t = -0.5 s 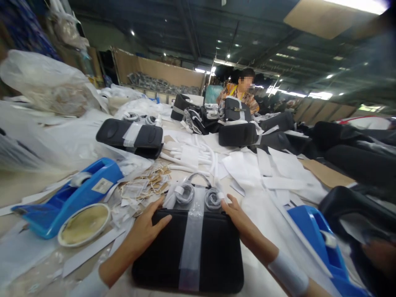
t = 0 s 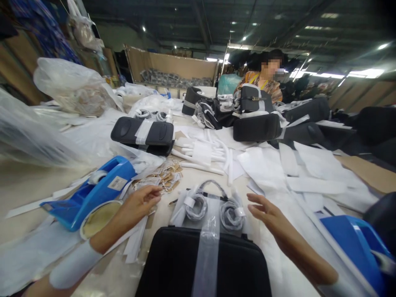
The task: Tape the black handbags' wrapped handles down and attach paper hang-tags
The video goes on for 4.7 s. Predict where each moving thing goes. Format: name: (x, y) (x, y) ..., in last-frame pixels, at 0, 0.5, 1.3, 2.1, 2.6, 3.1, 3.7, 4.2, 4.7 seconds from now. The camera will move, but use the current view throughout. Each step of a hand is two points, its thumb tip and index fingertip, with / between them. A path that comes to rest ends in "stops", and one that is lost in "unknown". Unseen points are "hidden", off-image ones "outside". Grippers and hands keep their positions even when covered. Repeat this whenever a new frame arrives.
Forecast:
brown paper hang-tag with string: hidden hidden hidden (170, 156) (177, 148) (176, 151) (229, 165) hidden hidden
left hand: (164, 198)/(165, 192) (167, 164)/(173, 164) (176, 161)/(179, 161) (175, 143)/(176, 142) (166, 110)/(162, 101) unknown
right hand: (247, 204)/(246, 197) (235, 184)/(230, 184) (228, 177)/(224, 176) (191, 156)/(184, 151) (165, 136)/(165, 133) (175, 140)/(180, 143) (216, 145)/(218, 149) (227, 187)/(226, 185) (224, 190)/(221, 190)

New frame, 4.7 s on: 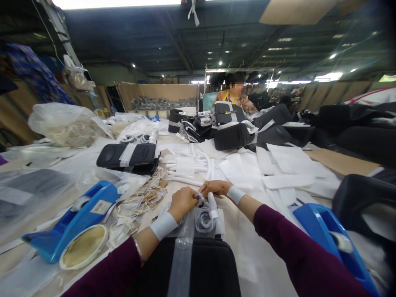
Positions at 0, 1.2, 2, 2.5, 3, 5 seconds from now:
left hand: (195, 201)/(195, 202) (185, 192)/(184, 186) (199, 188)/(199, 193) (204, 203)/(207, 203) (185, 200)/(185, 197) outside/(152, 266)
right hand: (203, 200)/(201, 200) (199, 193)/(204, 194) (200, 198)/(197, 199) (207, 186)/(206, 191) (202, 192)/(201, 185) outside

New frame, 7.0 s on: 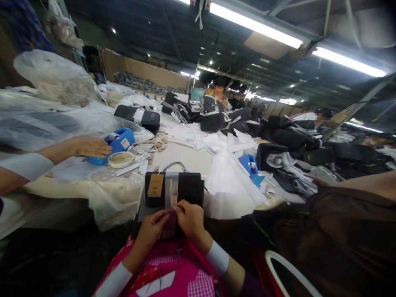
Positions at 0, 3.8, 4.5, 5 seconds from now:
right hand: (176, 206)/(176, 208) (252, 158)/(253, 158) unknown

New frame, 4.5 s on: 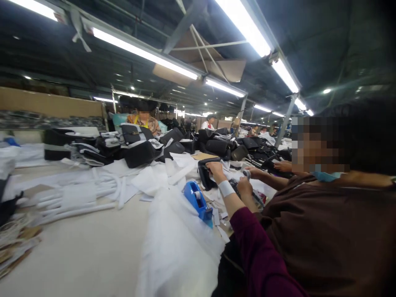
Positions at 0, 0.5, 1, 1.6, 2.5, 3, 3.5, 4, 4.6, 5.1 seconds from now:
black leather strap tag: hidden (74, 275) outside outside outside outside outside outside outside outside

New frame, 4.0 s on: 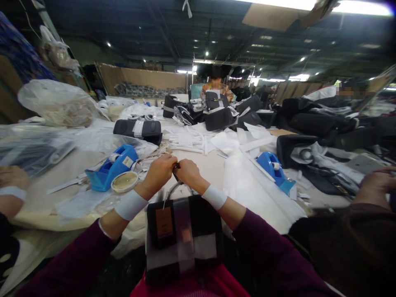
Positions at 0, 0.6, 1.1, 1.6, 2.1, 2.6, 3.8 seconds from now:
black leather strap tag: (175, 170) (176, 170) (176, 173) (175, 174) (172, 163) (182, 163) hidden
left hand: (175, 166)/(178, 169) (173, 167)/(178, 165) (174, 169)/(170, 168) (171, 168)/(167, 167) (169, 154)/(166, 154) (189, 182)/(191, 186) (50, 220)/(56, 214)
right hand: (177, 169)/(177, 170) (177, 169)/(177, 169) (179, 169)/(174, 166) (174, 169)/(174, 169) (177, 173)/(179, 174) (179, 165)/(184, 172) (116, 199)/(112, 206)

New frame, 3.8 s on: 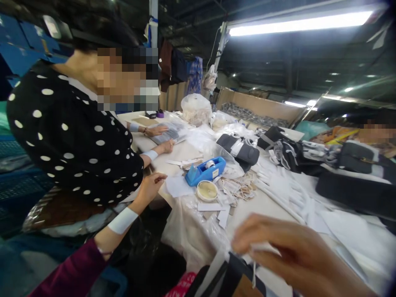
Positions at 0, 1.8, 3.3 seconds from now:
right hand: (230, 229)/(222, 232) (183, 186)/(181, 186) (184, 188)/(180, 186)

